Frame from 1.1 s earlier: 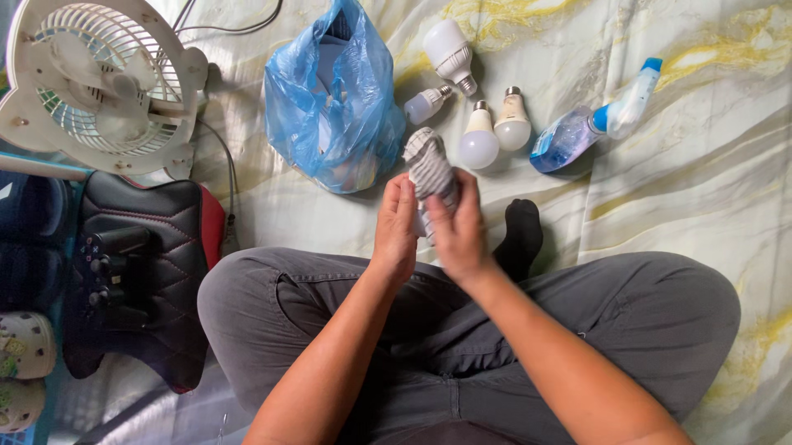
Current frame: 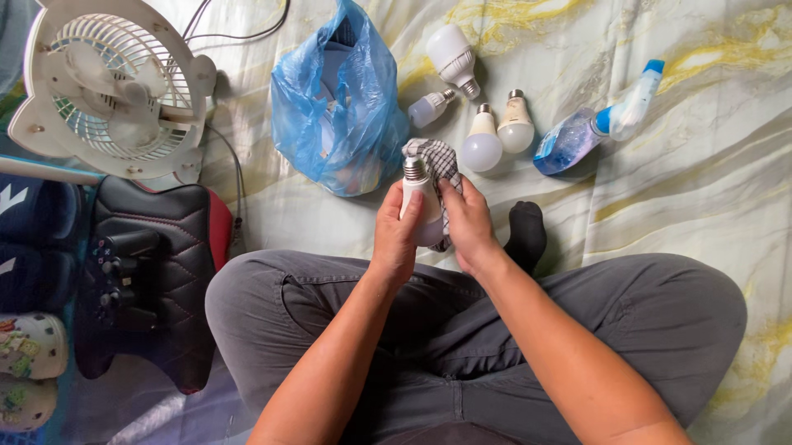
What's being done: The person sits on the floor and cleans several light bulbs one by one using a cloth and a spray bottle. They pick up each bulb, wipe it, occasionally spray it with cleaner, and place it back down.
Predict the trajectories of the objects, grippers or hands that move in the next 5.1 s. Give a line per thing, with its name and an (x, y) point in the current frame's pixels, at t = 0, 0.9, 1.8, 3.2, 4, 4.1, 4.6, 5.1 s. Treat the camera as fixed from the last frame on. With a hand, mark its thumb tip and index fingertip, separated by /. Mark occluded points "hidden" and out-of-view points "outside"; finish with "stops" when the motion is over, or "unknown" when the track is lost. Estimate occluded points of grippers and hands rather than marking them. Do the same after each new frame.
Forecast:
white LED light bulb: (421, 204) (418, 193) (389, 198) (416, 200) (432, 209) (450, 231) (415, 193) (405, 189)
grey checkered cloth: (439, 173) (464, 165) (428, 187) (434, 169) (450, 148) (469, 140) (451, 155) (475, 165)
left hand: (415, 191)/(424, 181) (420, 190)/(424, 176) (365, 187)/(387, 175) (402, 189)/(423, 182) (437, 199)/(433, 186) (460, 227)/(459, 217) (418, 187)/(419, 174) (387, 182)/(415, 176)
right hand: (442, 179)/(429, 172) (472, 178)/(459, 164) (401, 230)/(430, 179) (445, 190)/(433, 175) (462, 170)/(455, 155) (494, 151)/(500, 137) (456, 178)/(461, 168) (474, 176)/(491, 162)

